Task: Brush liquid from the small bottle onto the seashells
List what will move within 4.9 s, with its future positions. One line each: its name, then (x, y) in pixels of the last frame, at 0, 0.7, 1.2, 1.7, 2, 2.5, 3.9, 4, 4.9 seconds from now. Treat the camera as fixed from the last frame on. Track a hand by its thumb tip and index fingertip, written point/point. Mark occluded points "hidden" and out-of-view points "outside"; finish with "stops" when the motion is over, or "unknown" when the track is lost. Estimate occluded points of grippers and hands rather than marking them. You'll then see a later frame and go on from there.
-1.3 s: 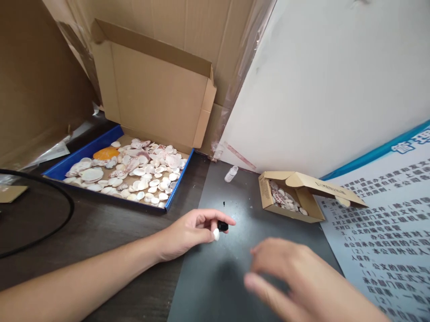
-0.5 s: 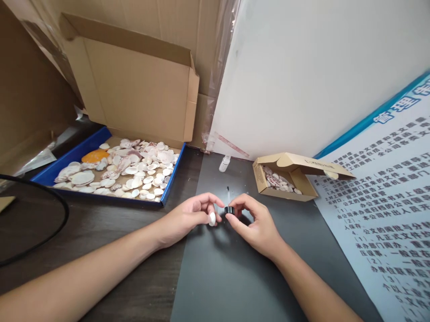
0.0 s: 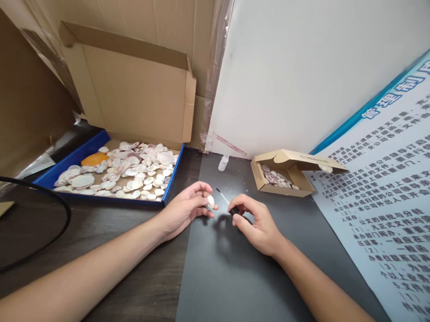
left hand: (215, 200)/(212, 193) (217, 199)/(211, 191) (216, 200)/(212, 199) (214, 198)/(211, 198) (214, 198)/(209, 199) (216, 202)/(212, 205) stops
right hand: (235, 216)/(229, 214) (240, 214)/(232, 218) (240, 216)/(231, 220) (243, 212)/(235, 217) (242, 211)/(234, 217) (241, 215)/(232, 218) stops

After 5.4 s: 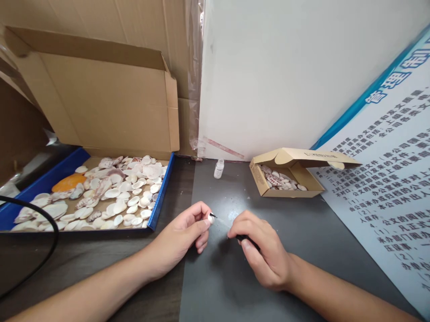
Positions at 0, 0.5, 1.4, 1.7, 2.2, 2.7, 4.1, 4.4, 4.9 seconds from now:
black bottle cap with brush: (241, 236) (241, 234) (241, 232) (240, 232) (240, 234) (238, 240) (242, 237) (232, 241) (241, 233)
right hand: (244, 239)/(231, 240) (244, 238)/(231, 238) (244, 242)/(230, 242) (243, 241)/(229, 241) (242, 246)/(230, 246) (242, 250)/(231, 253) (241, 244)/(236, 251) (235, 246)/(232, 254) (240, 239)/(232, 235)

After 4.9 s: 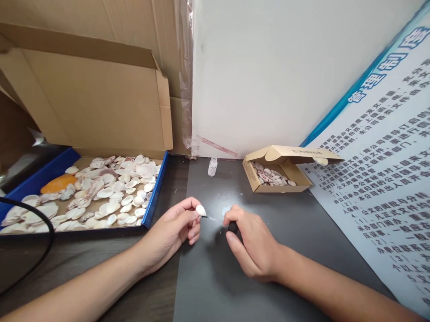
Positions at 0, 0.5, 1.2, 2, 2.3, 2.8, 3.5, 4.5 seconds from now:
black bottle cap with brush: (232, 227) (232, 218) (237, 225) (240, 226) (239, 223) (238, 228) (241, 228) (245, 229)
small white seashell: (201, 211) (200, 213) (203, 218) (203, 220) (205, 219) (206, 221) (208, 226) (209, 226)
left hand: (203, 214)/(199, 217) (204, 216)/(199, 217) (208, 218)/(202, 221) (208, 219)/(203, 223) (208, 218)/(204, 223) (211, 222)/(205, 225) (214, 226)/(206, 230) (215, 224)/(208, 228)
right hand: (232, 232)/(224, 229) (235, 223)/(226, 214) (238, 228)/(232, 223) (240, 229)/(233, 225) (239, 228)/(232, 222) (240, 229)/(232, 223) (242, 233)/(234, 228) (242, 232)/(239, 228)

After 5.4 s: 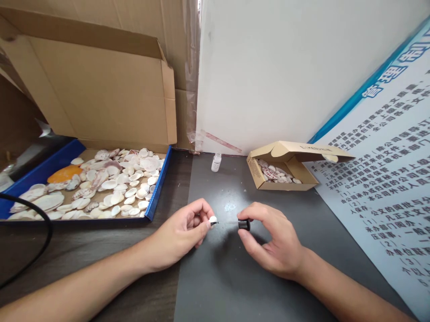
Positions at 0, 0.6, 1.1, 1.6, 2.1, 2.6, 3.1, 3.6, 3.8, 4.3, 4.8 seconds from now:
black bottle cap with brush: (243, 224) (246, 221) (243, 226) (246, 221) (251, 223) (250, 230) (246, 227) (249, 229) (251, 226) (250, 223) (250, 221)
right hand: (246, 226)/(242, 223) (249, 225)/(246, 218) (246, 228)/(246, 225) (248, 225)/(244, 223) (251, 227)/(250, 225) (249, 233)/(248, 231) (246, 229)/(247, 229) (247, 231)/(246, 230) (249, 231)/(246, 230) (249, 227)/(246, 224) (251, 228)/(249, 226)

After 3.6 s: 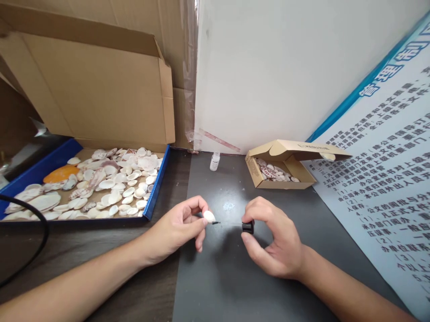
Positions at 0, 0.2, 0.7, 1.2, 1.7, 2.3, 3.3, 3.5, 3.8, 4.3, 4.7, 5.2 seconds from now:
black bottle cap with brush: (247, 227) (249, 225) (249, 221) (248, 220) (248, 220) (246, 222) (250, 225) (251, 224) (251, 224) (253, 219) (254, 200) (250, 201)
small white seashell: (209, 216) (210, 216) (211, 217) (209, 218) (147, 170) hidden hidden hidden hidden hidden hidden hidden
orange scallop shell: (60, 174) (60, 174) (60, 174) (60, 174) (60, 174) hidden (112, 170) (143, 187) (168, 198) (197, 210) (216, 201) (218, 204)
left hand: (217, 217)/(206, 219) (218, 218)/(206, 219) (218, 219)/(207, 219) (218, 220)/(205, 220) (153, 173)/(151, 177) (89, 161)/(95, 161) (129, 173)/(123, 166) (160, 193)/(152, 184) (171, 212)/(179, 194) (207, 220)/(203, 218) (222, 211)/(221, 208) (222, 217)/(221, 213)
right hand: (246, 230)/(244, 228) (247, 230)/(244, 228) (247, 226)/(244, 222) (250, 226)/(247, 224) (249, 223)/(245, 219) (246, 225)/(243, 222) (250, 224)/(247, 224) (250, 224)/(247, 225) (250, 224)/(246, 223) (251, 221)/(244, 215) (255, 206)/(247, 196) (250, 208)/(243, 198)

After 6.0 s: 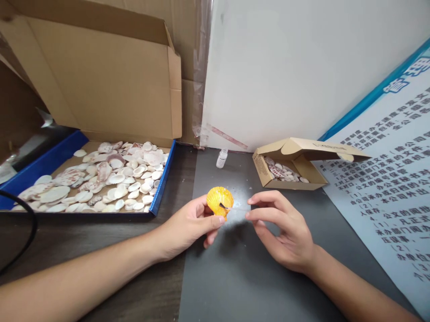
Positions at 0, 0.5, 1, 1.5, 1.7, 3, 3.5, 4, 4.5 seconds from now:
black bottle cap with brush: (259, 216) (257, 212) (253, 215) (256, 219) (259, 219) (264, 212) stops
orange scallop shell: (220, 201) (221, 203) (224, 209) (225, 211) (225, 210) (224, 208) (226, 207) (220, 214) (218, 213)
left hand: (232, 217)/(225, 214) (233, 219)/(227, 215) (233, 226)/(233, 221) (233, 230)/(233, 227) (233, 227)/(231, 227) (232, 222)/(225, 226) (227, 204)/(225, 217) (218, 213)/(216, 209) (221, 201)/(214, 213)
right hand: (261, 218)/(246, 220) (258, 213)/(245, 211) (252, 217)/(242, 207) (252, 222)/(244, 211) (255, 226)/(246, 214) (260, 214)/(254, 208) (261, 212)/(254, 206) (261, 217)/(254, 213) (260, 216)/(253, 213)

